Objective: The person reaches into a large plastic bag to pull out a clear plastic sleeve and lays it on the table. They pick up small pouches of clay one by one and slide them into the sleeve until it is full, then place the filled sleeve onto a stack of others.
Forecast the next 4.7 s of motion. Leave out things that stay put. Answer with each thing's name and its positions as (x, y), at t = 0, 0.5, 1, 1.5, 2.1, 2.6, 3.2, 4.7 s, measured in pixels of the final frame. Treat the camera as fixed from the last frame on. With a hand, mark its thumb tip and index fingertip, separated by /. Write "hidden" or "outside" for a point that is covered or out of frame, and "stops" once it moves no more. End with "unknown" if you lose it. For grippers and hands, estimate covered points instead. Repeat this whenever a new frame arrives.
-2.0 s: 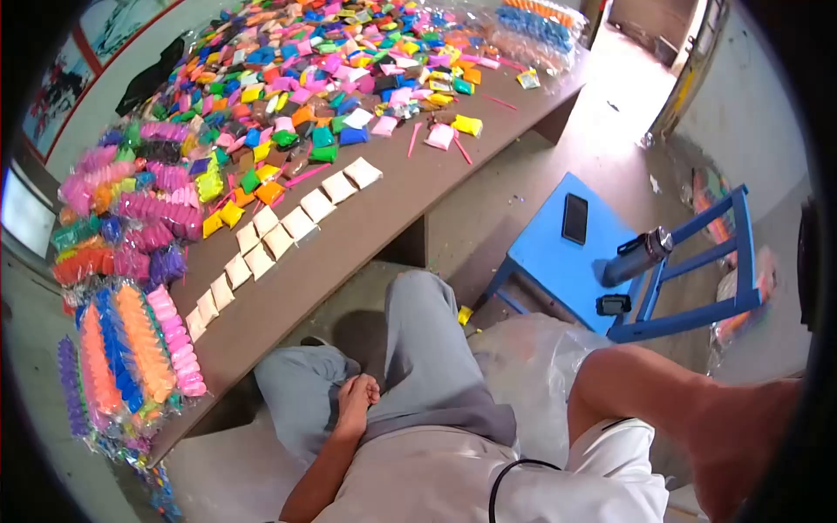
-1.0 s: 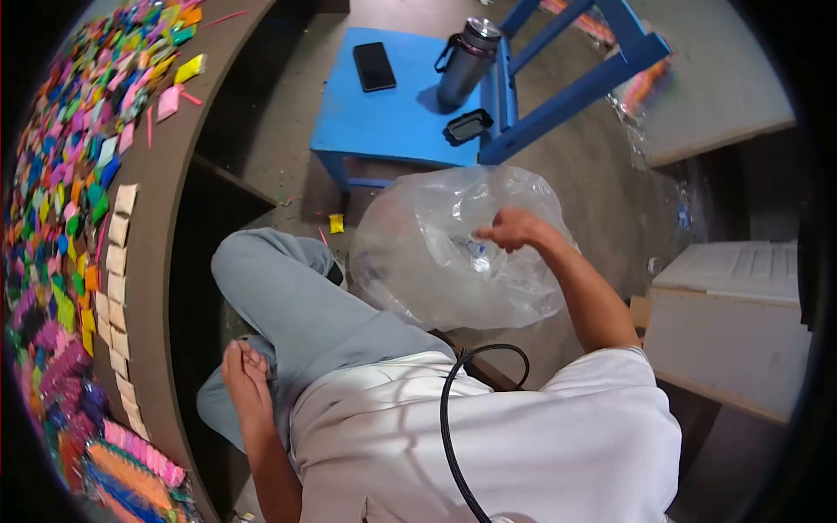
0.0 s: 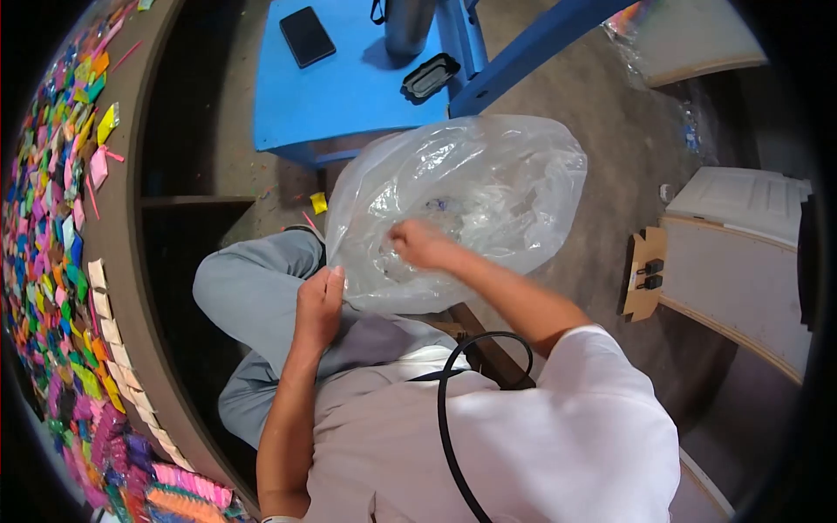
large translucent plastic bag: (455, 209) (445, 207) (432, 236) (451, 216) stops
clear plastic sleeve: hidden hidden (419, 206) (205, 325) (192, 364) (178, 407) (171, 447) (199, 469)
left hand: (339, 269)/(337, 291) (319, 272)/(329, 293) (319, 282)/(330, 300) (223, 355)/(265, 346) (244, 414)/(258, 406) (218, 448)/(235, 440) (214, 490)/(221, 478) (229, 513)/(232, 498)
right hand: (395, 250)/(388, 240) (418, 236)/(424, 232) (500, 187)/(476, 206) (271, 334)/(233, 322) (250, 415)/(226, 394) (217, 422)/(192, 384) (136, 406)/(126, 392) (157, 401)/(145, 405)

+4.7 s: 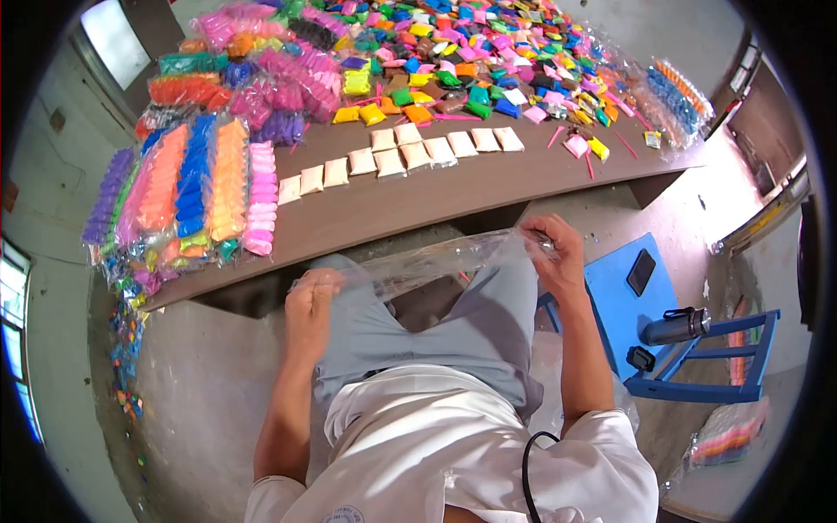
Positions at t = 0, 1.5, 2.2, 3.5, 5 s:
clear plastic sleeve: (432, 259) (410, 259) (411, 257) (400, 244) (370, 201)
left hand: (327, 275)/(336, 280) (335, 258)/(348, 264) (335, 264)/(343, 265) (328, 239)/(342, 247) (310, 199)/(315, 213)
right hand: (528, 239)/(526, 224) (400, 313)/(390, 287) (375, 310)/(361, 291) (450, 246)/(477, 251) (396, 178)/(407, 159)

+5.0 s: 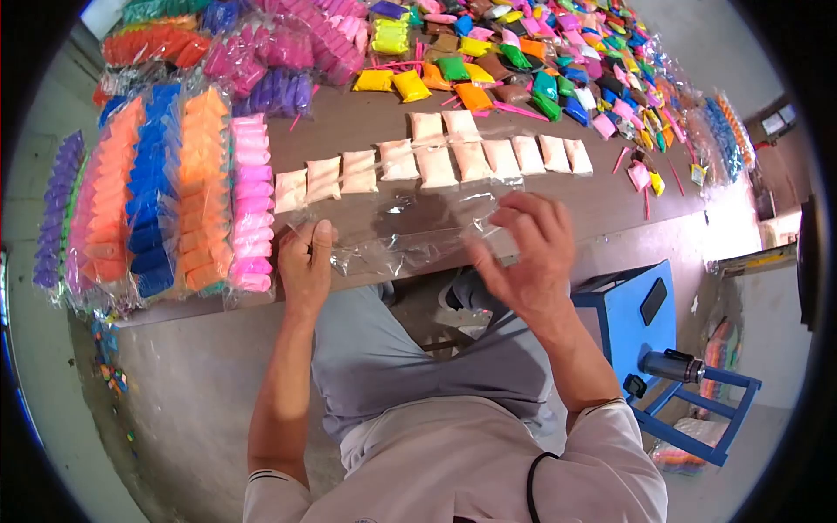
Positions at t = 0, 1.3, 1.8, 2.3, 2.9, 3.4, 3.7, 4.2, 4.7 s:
clear plastic sleeve: (412, 229) (414, 231) (441, 227) (439, 218) (439, 223) (436, 225) (436, 225) (424, 218) (426, 220)
pair of cream clay pouches: (566, 154) (566, 154) (566, 154) (566, 154) (554, 149) (575, 149) (576, 162) (563, 246) (402, 236)
left hand: (327, 222)/(330, 235) (343, 244)/(344, 242) (349, 251)/(350, 250) (351, 254)/(353, 255) (351, 255)/(351, 255) (351, 256)/(352, 255) (350, 254)/(351, 255) (352, 253)/(351, 252) (349, 247)/(350, 251)
right hand: (474, 234)/(499, 213) (439, 277)/(435, 242) (543, 246)/(539, 231) (586, 167)/(580, 144) (560, 172)/(556, 135) (582, 146)/(584, 132) (582, 160)/(591, 147) (575, 250)/(574, 205) (400, 239)/(421, 220)

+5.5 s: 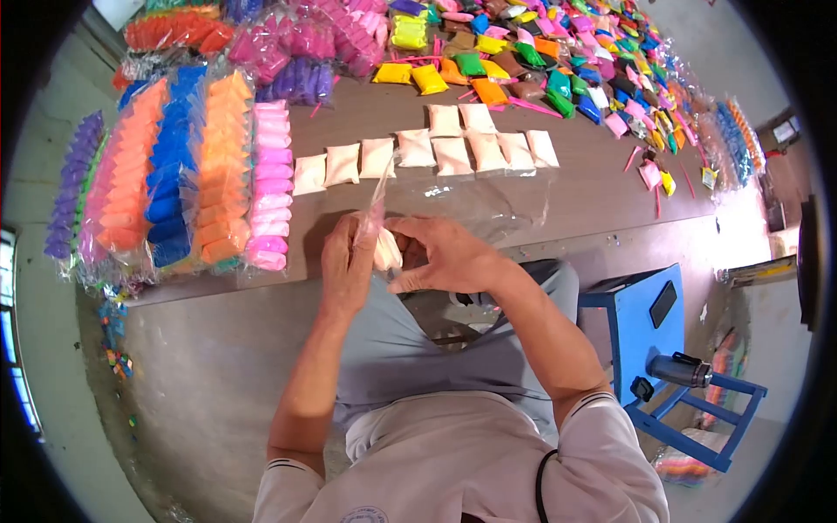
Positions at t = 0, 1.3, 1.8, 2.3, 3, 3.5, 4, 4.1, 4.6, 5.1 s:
clear plastic sleeve: (451, 216) (468, 220) (467, 220) (469, 214) (466, 222) (463, 216) (458, 217) (458, 214) (461, 222) (467, 217)
pair of cream clay pouches: (530, 150) (529, 151) (500, 149) (519, 141) (586, 205) (421, 239) (407, 249) (408, 248) (415, 250) (415, 252)
left hand: (369, 221)/(377, 227) (387, 230)/(385, 230) (388, 231)/(382, 234) (387, 232)/(381, 235) (385, 228)/(382, 232) (387, 228)/(382, 228) (384, 229)/(380, 225) stops
right hand: (396, 284)/(388, 237) (554, 166)/(545, 133) (526, 171)/(520, 134) (520, 158)/(518, 125) (586, 221)/(567, 194) (426, 263)/(450, 240) (423, 274)/(431, 241) (421, 273)/(431, 242) (517, 228)/(512, 207) (495, 136)/(469, 109)

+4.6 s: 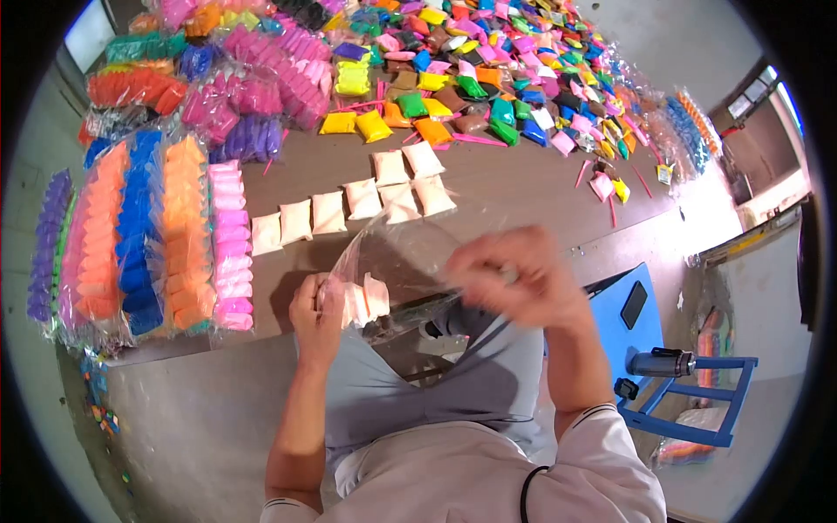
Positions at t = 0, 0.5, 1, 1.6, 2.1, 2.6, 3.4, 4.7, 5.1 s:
pair of cream clay pouches: (428, 179) (428, 173) (429, 175) (432, 184) (500, 252) (402, 288) (398, 296) stops
pair of cream clay pouches: (394, 186) (394, 186) (394, 186) (394, 186) (394, 186) (394, 186) (394, 186) (386, 155) (386, 146)
right hand: (456, 278)/(452, 256) (440, 177)/(412, 153) (442, 168)/(417, 146) (435, 200)/(426, 171) (510, 258)/(499, 231) (399, 314)/(403, 255) (416, 333)/(410, 263) (406, 171)/(388, 139) (401, 161)/(384, 134)

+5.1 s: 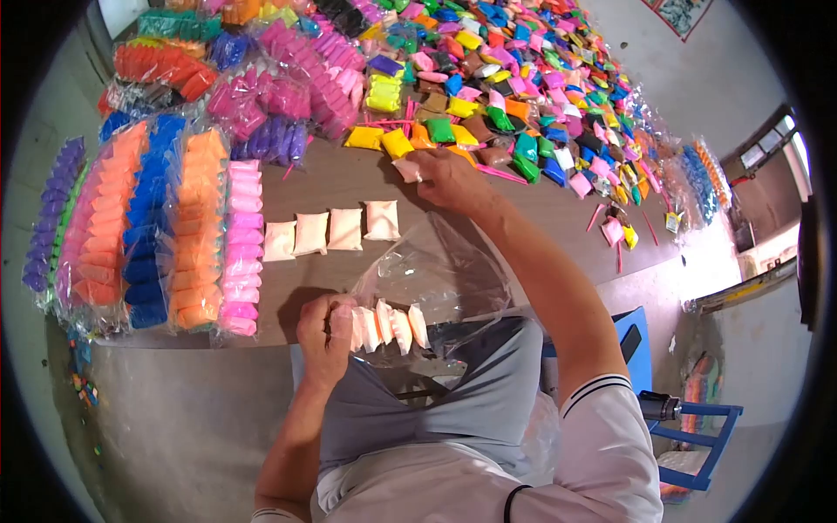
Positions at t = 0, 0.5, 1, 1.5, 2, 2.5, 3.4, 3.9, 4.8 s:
clear plastic sleeve: (429, 288) (423, 294) (406, 309) (395, 288) (394, 282) (391, 278) (399, 269) stops
pair of cream clay pouches: (361, 328) (363, 326) (350, 326) (333, 298) (336, 297) stops
pair of cream clay pouches: (382, 322) (382, 320) (378, 325) (364, 297) stops
pair of cream clay pouches: (409, 328) (410, 325) (409, 327) (395, 292) stops
pair of cream clay pouches: (411, 169) (540, 297) (441, 306) (426, 282) (427, 280) (417, 282) stops
pair of cream clay pouches: (364, 224) (364, 224) (364, 224) (364, 224) (364, 224) (364, 224) (364, 224) (361, 221) (390, 207)
left hand: (345, 309)/(346, 305) (342, 307)/(343, 301) (333, 301)/(341, 306) (304, 271)/(322, 278) (313, 275)/(326, 279) (314, 277)/(329, 281) (315, 279)/(328, 279) (314, 278)/(328, 281) (320, 285)/(325, 279)
right hand: (425, 187)/(411, 157) (549, 302)/(550, 253) (438, 317)/(450, 287) (424, 314)/(429, 266) (435, 317)/(433, 253) (430, 286)/(422, 262) (425, 176)/(421, 164) (386, 237)/(364, 197) (393, 229)/(378, 200)

